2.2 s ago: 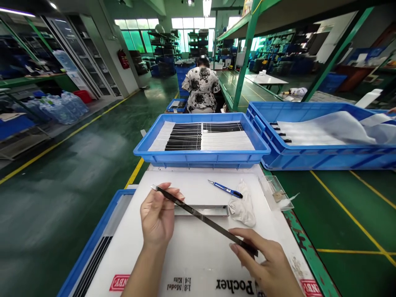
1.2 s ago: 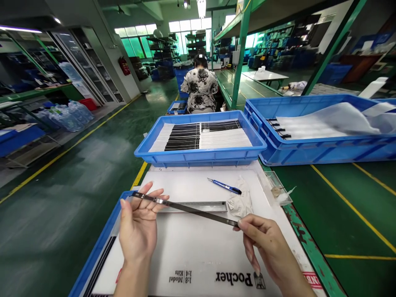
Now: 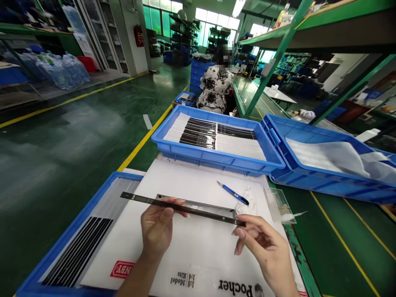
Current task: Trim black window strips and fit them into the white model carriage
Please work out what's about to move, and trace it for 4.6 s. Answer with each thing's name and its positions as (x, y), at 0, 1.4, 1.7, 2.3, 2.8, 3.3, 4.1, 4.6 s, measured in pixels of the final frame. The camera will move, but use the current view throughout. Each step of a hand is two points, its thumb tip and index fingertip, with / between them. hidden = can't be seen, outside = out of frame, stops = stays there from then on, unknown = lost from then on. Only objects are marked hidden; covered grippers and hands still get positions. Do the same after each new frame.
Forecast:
black window strip: (184, 210) (198, 209) (206, 207) (204, 210) (204, 207) (203, 212) (201, 215) (198, 216)
white model carriage with red stripe: (197, 207) (197, 207) (199, 206) (199, 205) (199, 205) (200, 212) (198, 217) (197, 217)
left hand: (170, 208)/(172, 200) (185, 210)/(192, 201) (202, 212)/(210, 208) (211, 210)/(213, 211) (211, 208)/(214, 208) (211, 211)/(213, 211) (208, 217)/(208, 216) (207, 216)/(208, 217)
right hand: (237, 230)/(236, 219) (233, 216)/(232, 215) (231, 213)/(231, 212) (231, 213)/(231, 212) (232, 214)/(231, 211) (235, 216)/(233, 215) (232, 222)/(230, 220) (242, 218)/(238, 214)

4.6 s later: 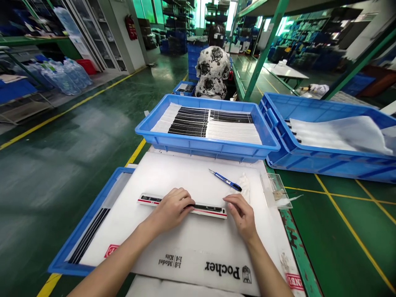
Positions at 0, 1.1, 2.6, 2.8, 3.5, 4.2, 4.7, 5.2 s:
black window strip: (183, 205) (184, 205) (183, 205) (183, 205) (182, 206) (185, 206) (184, 206) (191, 207)
left hand: (193, 205)/(195, 206) (193, 206)/(194, 209) (208, 233)/(217, 212) (217, 247)/(220, 209) (221, 246)/(220, 206) (219, 239)/(219, 204) (213, 237)/(216, 204) (216, 239)/(218, 205)
right hand: (229, 205)/(226, 202) (221, 207)/(220, 208) (220, 208)/(219, 208) (220, 208)/(219, 208) (221, 207)/(220, 208) (222, 209)/(220, 209) (221, 209)/(220, 209) (227, 211)/(226, 211)

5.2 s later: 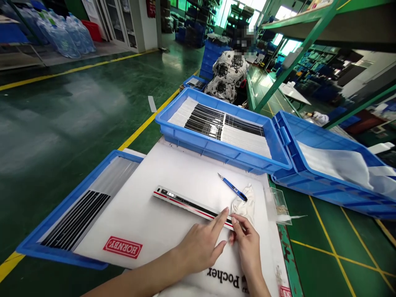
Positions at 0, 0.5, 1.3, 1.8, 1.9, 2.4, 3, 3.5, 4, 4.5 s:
black window strip: (197, 207) (202, 209) (203, 210) stops
white model carriage with red stripe: (196, 209) (201, 211) (202, 212) (203, 212) stops
left hand: (222, 244)/(227, 210) (224, 244)/(230, 212) (221, 240)/(230, 210) (218, 239)/(224, 208) (217, 238)/(223, 208) (214, 235)/(222, 207) (209, 230)/(216, 207) (203, 225)/(209, 203) stops
right hand: (233, 218)/(230, 217) (241, 222)/(237, 221) stops

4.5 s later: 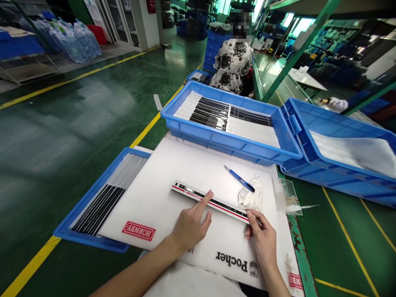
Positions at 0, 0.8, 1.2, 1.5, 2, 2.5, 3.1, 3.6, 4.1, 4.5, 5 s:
left hand: (208, 211)/(213, 192) (201, 207)/(206, 188) (197, 204)/(201, 187) (194, 203)/(198, 186) (194, 204)/(195, 187) (189, 202)/(191, 186) (187, 203)/(187, 185) (188, 207)/(193, 185) (196, 214)/(200, 189) (195, 218)/(198, 191) (191, 217)/(195, 191)

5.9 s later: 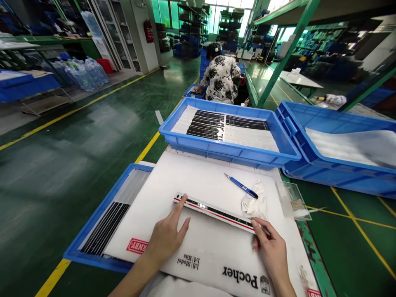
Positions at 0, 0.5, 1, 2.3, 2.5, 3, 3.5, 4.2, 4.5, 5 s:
left hand: (186, 217)/(185, 194) (184, 218)/(184, 195) (183, 217)/(184, 195) (193, 229)/(197, 206) (193, 228)/(198, 205) (205, 234)/(213, 210) (208, 236)/(217, 212) (211, 237)/(222, 215) (224, 241)/(234, 217) (226, 240)/(236, 218)

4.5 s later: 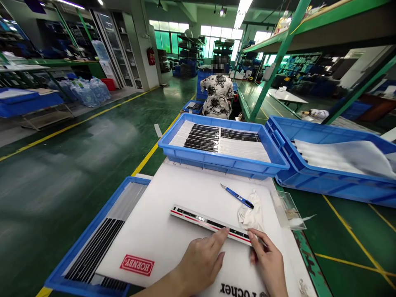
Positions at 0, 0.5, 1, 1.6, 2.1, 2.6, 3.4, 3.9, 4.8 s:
left hand: (222, 254)/(230, 228) (224, 252)/(233, 229) (231, 259)/(238, 235) (240, 263)/(247, 238) (242, 264)/(249, 239) (240, 265)/(249, 240) (241, 265)/(250, 238) (241, 263)/(247, 233) (233, 253)/(234, 218)

